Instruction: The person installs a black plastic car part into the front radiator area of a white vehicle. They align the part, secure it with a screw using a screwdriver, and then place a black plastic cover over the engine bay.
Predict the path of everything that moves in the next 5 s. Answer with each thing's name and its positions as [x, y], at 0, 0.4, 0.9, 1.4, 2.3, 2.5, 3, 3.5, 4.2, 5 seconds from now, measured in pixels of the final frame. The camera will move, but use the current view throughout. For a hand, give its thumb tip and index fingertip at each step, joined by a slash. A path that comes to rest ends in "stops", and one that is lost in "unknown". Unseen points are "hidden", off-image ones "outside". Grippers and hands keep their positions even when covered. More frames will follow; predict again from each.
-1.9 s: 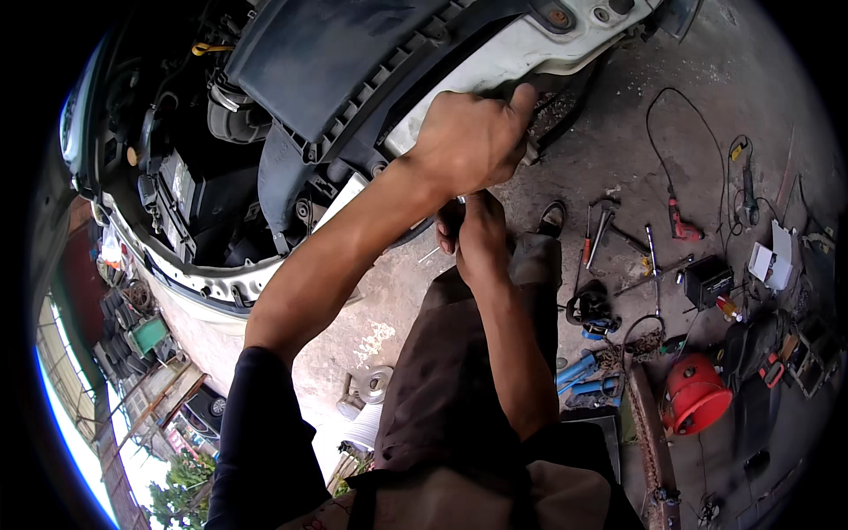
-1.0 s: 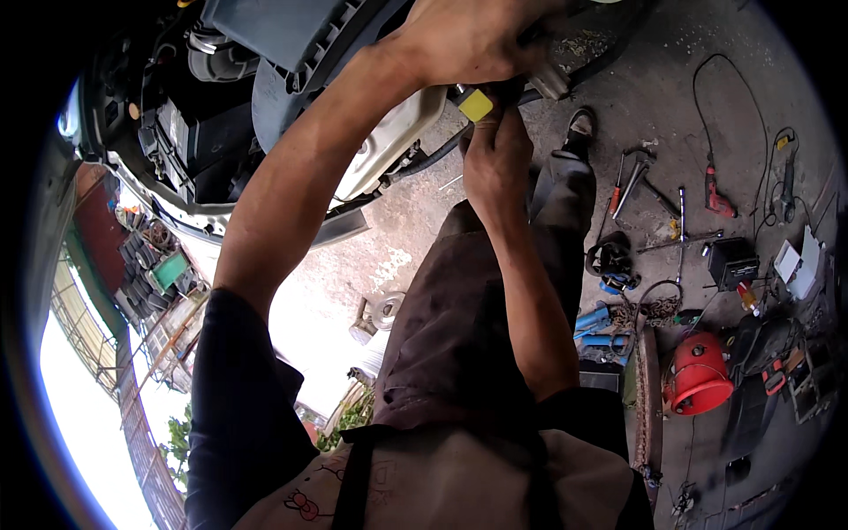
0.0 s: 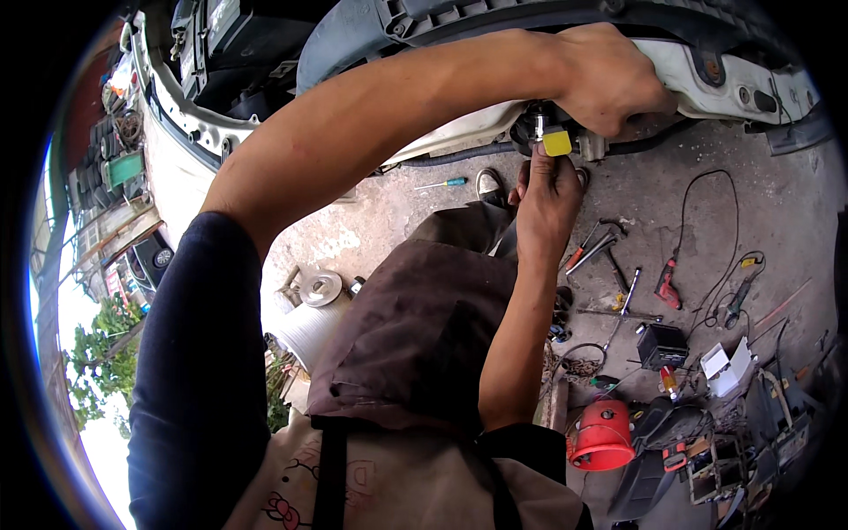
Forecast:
socket screwdriver with dark handle: [539, 131] [543, 134] [546, 130] [547, 141] [547, 135] [552, 160] [537, 147] [526, 132] [540, 152] [527, 137]
left hand: [628, 123]/[642, 115] [627, 126]/[641, 116] [629, 125]/[644, 114] [624, 118]/[627, 110] [631, 133]/[645, 120] [616, 119]/[628, 105] [622, 114]/[630, 96] [622, 115]/[622, 88] [617, 125]/[631, 105] [609, 116]/[620, 89]
right hand: [542, 140]/[525, 151] [547, 149]/[535, 155] [571, 142]/[545, 149] [571, 140]/[536, 158] [542, 146]/[538, 158] [572, 144]/[539, 156] [555, 135]/[528, 151] [545, 127]/[513, 138] [557, 134]/[521, 143] [539, 134]/[535, 138]

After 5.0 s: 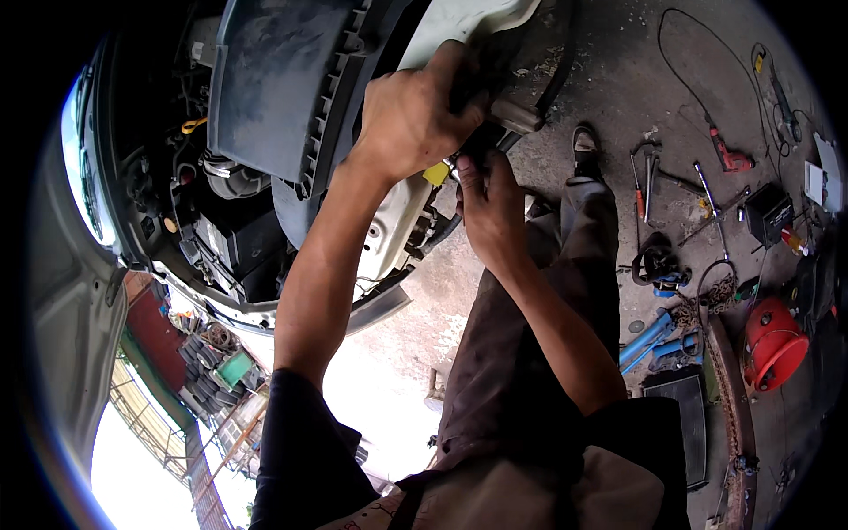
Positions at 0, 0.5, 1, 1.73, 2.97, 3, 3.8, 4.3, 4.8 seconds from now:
socket screwdriver with dark handle: [456, 170] [454, 169] [453, 168] [448, 166] [441, 180] [443, 179] [443, 169] [664, 225] [763, 184]
left hand: [476, 100]/[461, 71] [475, 94]/[456, 76] [474, 91]/[451, 81] [468, 90]/[442, 82] [465, 90]/[439, 89] [466, 91]/[440, 89] [462, 94]/[438, 92] [475, 107]/[450, 94] [647, 125]/[612, 83]
right hand: [458, 161]/[466, 162] [454, 156]/[457, 172] [443, 171]/[463, 167] [448, 154]/[448, 176] [453, 151]/[444, 182] [454, 150]/[441, 185] [439, 161]/[445, 176] [663, 224]/[664, 241] [762, 140]/[755, 153]

